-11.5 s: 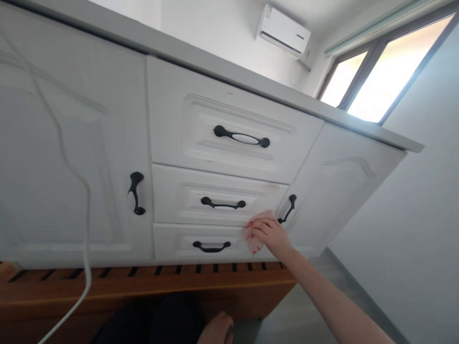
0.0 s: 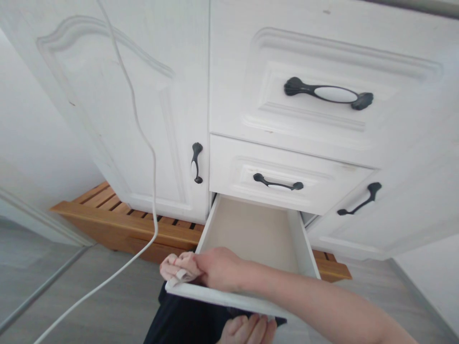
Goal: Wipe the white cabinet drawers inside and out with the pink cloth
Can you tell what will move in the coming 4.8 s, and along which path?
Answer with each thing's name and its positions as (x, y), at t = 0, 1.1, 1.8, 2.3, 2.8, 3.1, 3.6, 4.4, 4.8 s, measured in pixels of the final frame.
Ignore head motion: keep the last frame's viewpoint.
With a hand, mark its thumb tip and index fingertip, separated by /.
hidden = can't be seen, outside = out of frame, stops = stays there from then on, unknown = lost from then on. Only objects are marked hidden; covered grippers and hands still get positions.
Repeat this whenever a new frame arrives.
pink patterned cloth: (179, 268) hidden (285, 270) (200, 201) (297, 223) (321, 229) (212, 204) (286, 235) (285, 223)
white drawer with black handle: (247, 282) (256, 278) (258, 221) stops
left hand: (269, 323)/(272, 325) (264, 327)/(274, 315) (259, 237)/(270, 225) (256, 237)/(265, 224) (218, 260)/(219, 249) stops

